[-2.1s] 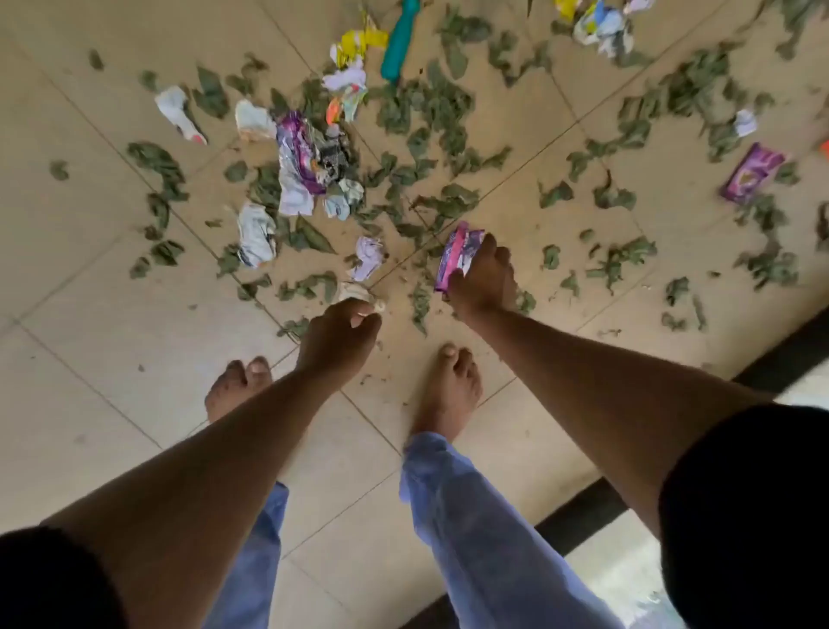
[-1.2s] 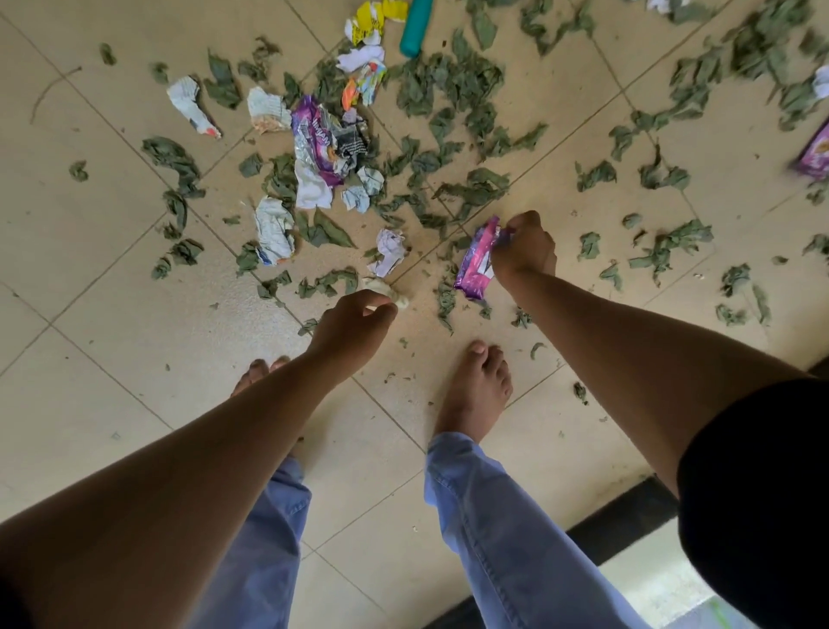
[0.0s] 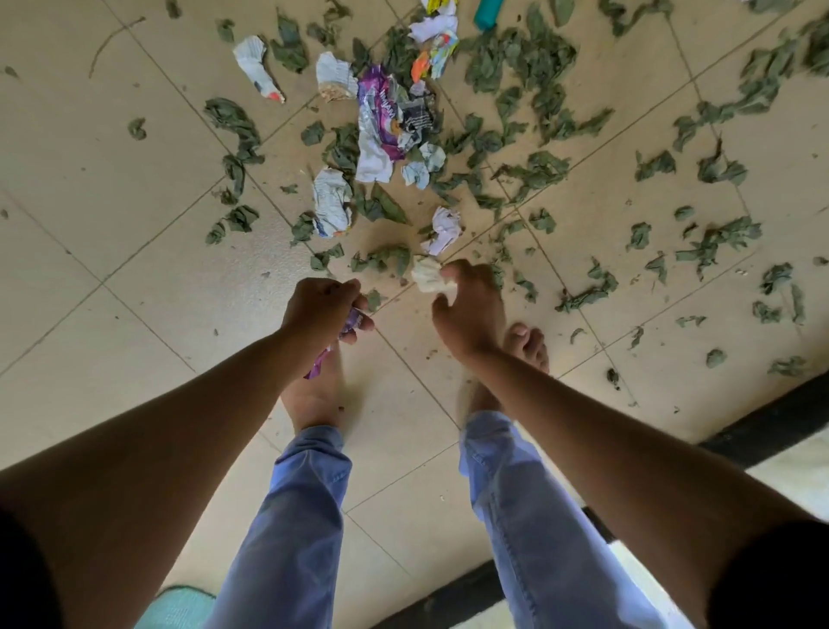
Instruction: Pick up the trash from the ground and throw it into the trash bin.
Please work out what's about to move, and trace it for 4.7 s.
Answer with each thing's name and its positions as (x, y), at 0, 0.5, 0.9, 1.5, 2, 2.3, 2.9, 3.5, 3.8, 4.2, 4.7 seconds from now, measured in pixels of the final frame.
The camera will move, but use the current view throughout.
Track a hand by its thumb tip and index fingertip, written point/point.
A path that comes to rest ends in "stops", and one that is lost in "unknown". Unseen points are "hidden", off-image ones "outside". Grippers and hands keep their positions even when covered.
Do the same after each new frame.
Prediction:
pink snack wrapper: (330, 348) (314, 380) (323, 380) (322, 376) (306, 384) (326, 369) (334, 375) (324, 378) (335, 378) (358, 342) (296, 338)
cream paper scrap: (430, 275) (407, 305) (365, 332) (350, 330) (337, 340) (354, 319) hidden hidden hidden hidden hidden
pale lavender paper scrap: (447, 223) (447, 223) (447, 223) (447, 223) (460, 237) (444, 264) hidden hidden hidden hidden hidden
small white printed paper scrap: (437, 244) (437, 244) (437, 244) (437, 244) (437, 244) (437, 244) (437, 244) (431, 246) (446, 247) (401, 261) (289, 304)
left hand: (355, 285)/(364, 309) (346, 298)/(351, 321) (374, 291)/(369, 320) (363, 308)/(366, 315) (343, 323)/(356, 324) (357, 289)/(359, 311) (353, 281)/(339, 314) (354, 290)/(340, 315) (366, 291)/(342, 317) (367, 264)/(370, 281) (291, 259)/(289, 273)
right hand: (443, 298)/(444, 273) (438, 302)/(421, 296) (370, 333)/(369, 319) (459, 242)/(455, 211) (471, 238)/(474, 231) (454, 276)/(447, 261) (351, 327)/(340, 342) (427, 254)/(439, 230) (449, 248)/(453, 238) (415, 260)/(411, 250) (286, 297)/(268, 295)

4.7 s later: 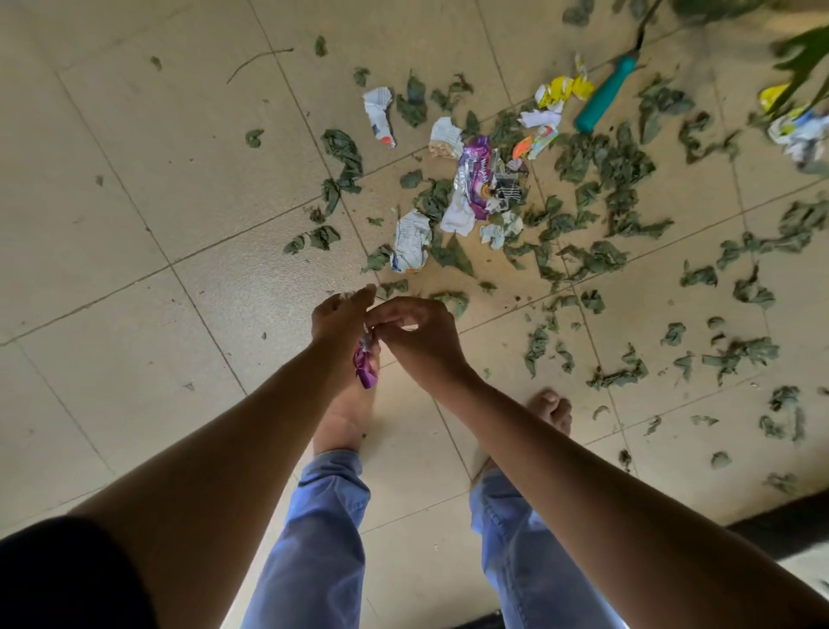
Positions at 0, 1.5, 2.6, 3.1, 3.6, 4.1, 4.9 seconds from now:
pink snack wrapper: (365, 364) (399, 369) (349, 327) (343, 277) (351, 338) (352, 343) (383, 307)
crumpled white paper with colourful print: (412, 241) (412, 324) (435, 232) (384, 198) hidden hidden hidden
left hand: (379, 291)/(372, 303) (406, 253)/(422, 279) (362, 263)/(364, 245) (338, 198)/(348, 197) (351, 242)/(353, 264) (353, 252)/(351, 271) (383, 215)/(384, 230)
right hand: (382, 329)/(365, 324) (421, 317)/(418, 306) (444, 236)/(438, 242) (392, 197)/(391, 189) (430, 220)/(422, 224) (410, 200)/(418, 197) (460, 216)/(444, 215)

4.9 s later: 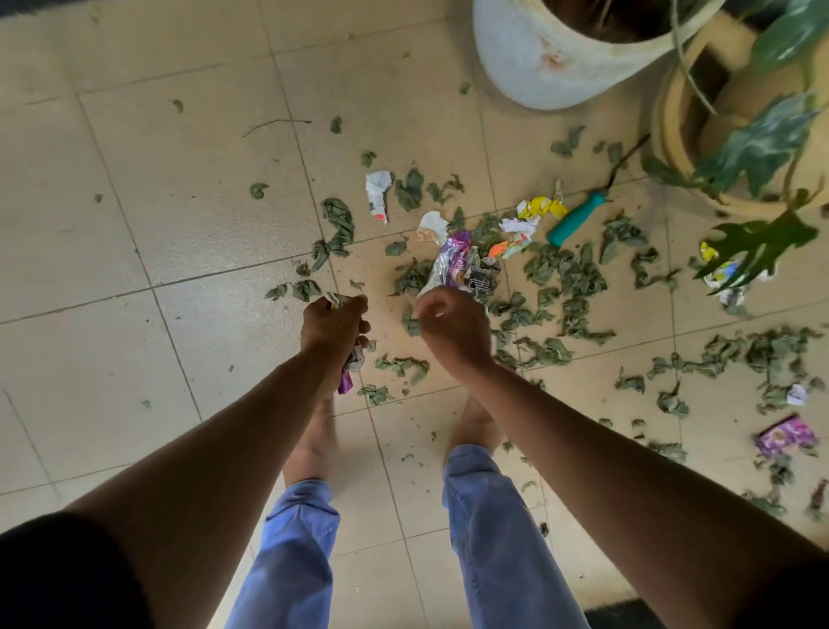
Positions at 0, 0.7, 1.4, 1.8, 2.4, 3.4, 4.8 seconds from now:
pink snack wrapper: (345, 381) (346, 410) (363, 419) (384, 411) (374, 402) (401, 393) (340, 405)
pale blue paper scrap: (459, 316) (459, 316) (472, 323) (429, 324) hidden hidden hidden
black and white printed scrap: (482, 279) (482, 279) (482, 279) (482, 279) (476, 278) (448, 308) (363, 335)
left hand: (361, 298)/(359, 310) (382, 332)/(376, 342) (401, 341)/(397, 354) (403, 314)/(407, 333) (395, 324)/(381, 333) (405, 314)/(415, 324) (344, 329)/(340, 339)
right hand: (428, 313)/(415, 310) (492, 336)/(500, 332) (481, 329)/(488, 325) (442, 329)/(449, 334) (465, 311)/(461, 290) (465, 304)/(466, 300) (399, 324)/(398, 321)

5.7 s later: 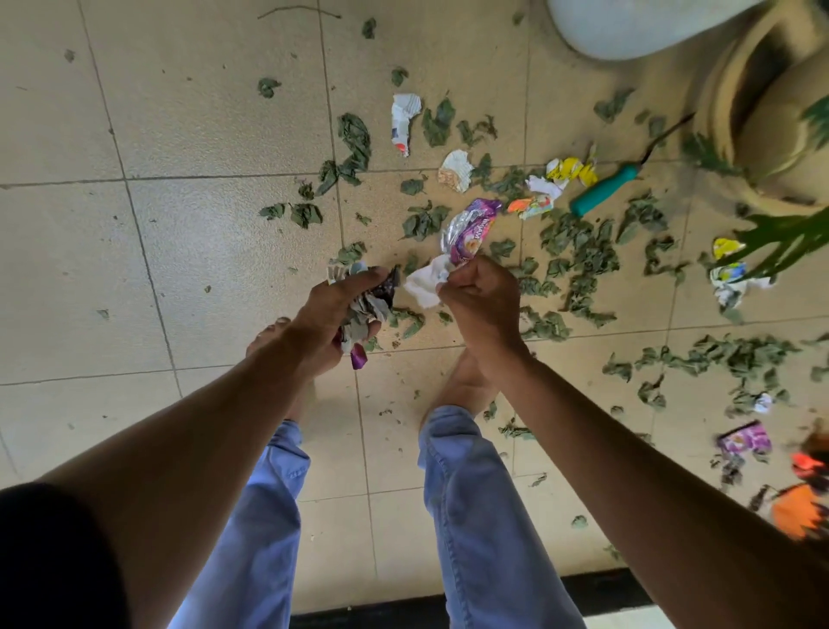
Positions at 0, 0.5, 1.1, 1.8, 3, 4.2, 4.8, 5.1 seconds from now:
pink snack wrapper: (358, 354) (351, 354) (352, 318) (354, 290) (311, 289) (466, 304) (473, 314) (493, 305)
plain white paper piece: (429, 280) (344, 307) hidden hidden hidden hidden hidden hidden
white and brown paper scrap: (455, 170) (455, 170) (453, 167) (396, 200) (324, 237) hidden hidden hidden
white paper strip with red tip: (404, 122) (404, 122) (404, 122) (404, 122) (386, 145) hidden hidden hidden
crumpled yellow paper scrap: (565, 169) (565, 169) (565, 169) (565, 169) (565, 169) (552, 175) (578, 167) (534, 231)
left hand: (388, 279)/(390, 288) (371, 268)/(380, 287) (383, 227)/(368, 250) (375, 209)/(379, 218) (329, 209)/(321, 225) (500, 237)/(489, 248) (502, 245)/(490, 253) (527, 234)/(522, 247)
right hand: (442, 290)/(450, 288) (357, 299)/(354, 295) (448, 180)/(461, 153) (407, 206)/(408, 197) (375, 151)/(379, 130) (568, 187)/(556, 165) (601, 173)/(602, 166) (565, 229)/(561, 218)

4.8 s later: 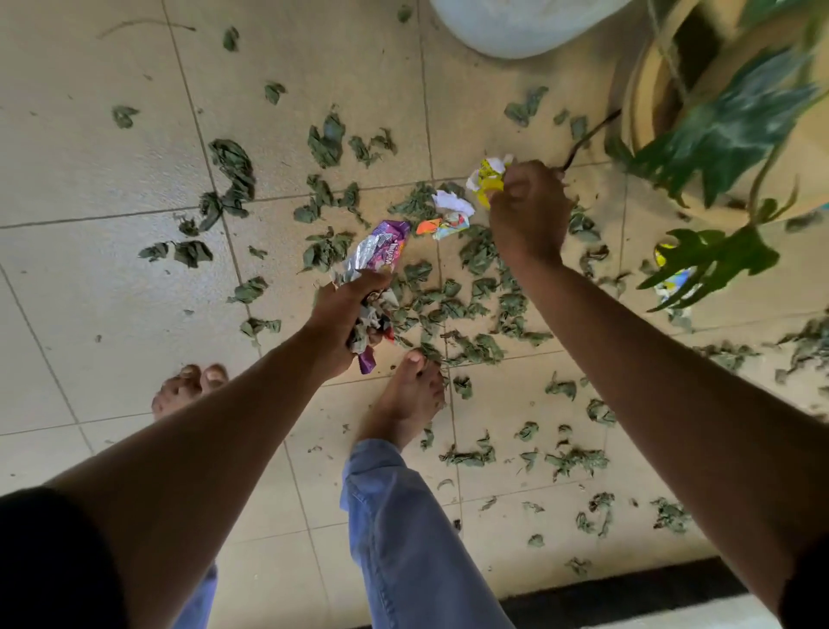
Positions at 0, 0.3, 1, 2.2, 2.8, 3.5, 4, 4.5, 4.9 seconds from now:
pink snack wrapper: (367, 359) (372, 350) (380, 332) hidden outside outside outside outside hidden
crumpled yellow paper scrap: (488, 180) (442, 259) hidden hidden hidden hidden hidden hidden hidden
left hand: (394, 281)/(388, 287) (414, 270)/(414, 283) (426, 249)/(421, 264) outside unknown
right hand: (502, 191)/(504, 182) (457, 262)/(454, 249) (466, 220)/(455, 202) outside unknown

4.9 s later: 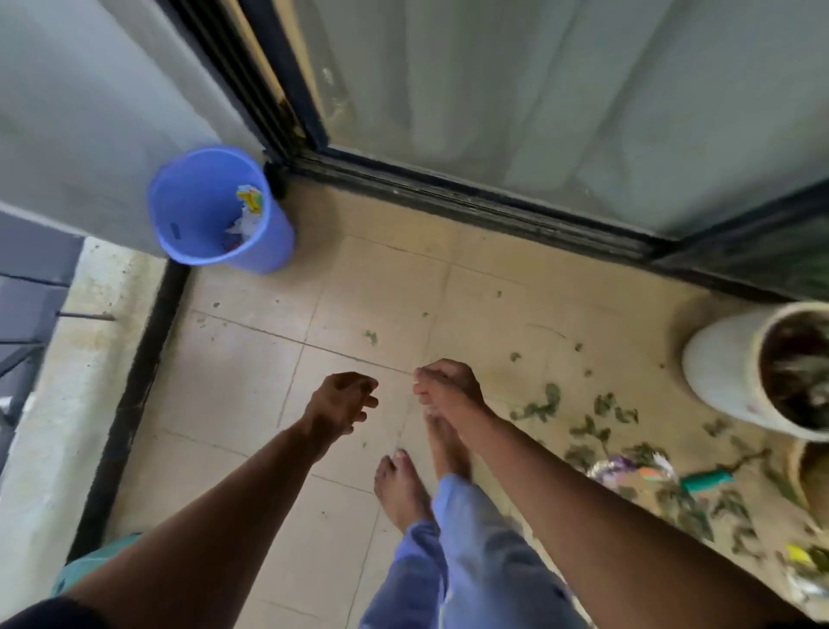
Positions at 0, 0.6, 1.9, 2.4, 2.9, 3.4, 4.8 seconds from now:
folded lavender-white paper scrap: (663, 463) (663, 463) hidden (584, 486) hidden hidden hidden
orange and green paper scrap: (652, 473) (652, 473) (652, 473) (652, 480) (665, 504) (585, 468) hidden
purple and silver foil wrapper: (613, 469) (613, 469) (613, 469) (613, 469) (613, 469) (613, 469) (493, 419)
left hand: (370, 382)/(381, 388) (620, 502)/(620, 506) (658, 496)/(661, 494) (610, 502)/(620, 502) (643, 500)/(641, 504) (594, 477)/(596, 481) (479, 416)/(507, 413)
right hand: (418, 374)/(417, 383) (662, 509)/(658, 507) (663, 505)/(657, 502) (664, 488)/(660, 477) (662, 513)/(670, 509) (613, 499)/(608, 492) (503, 414)/(500, 405)

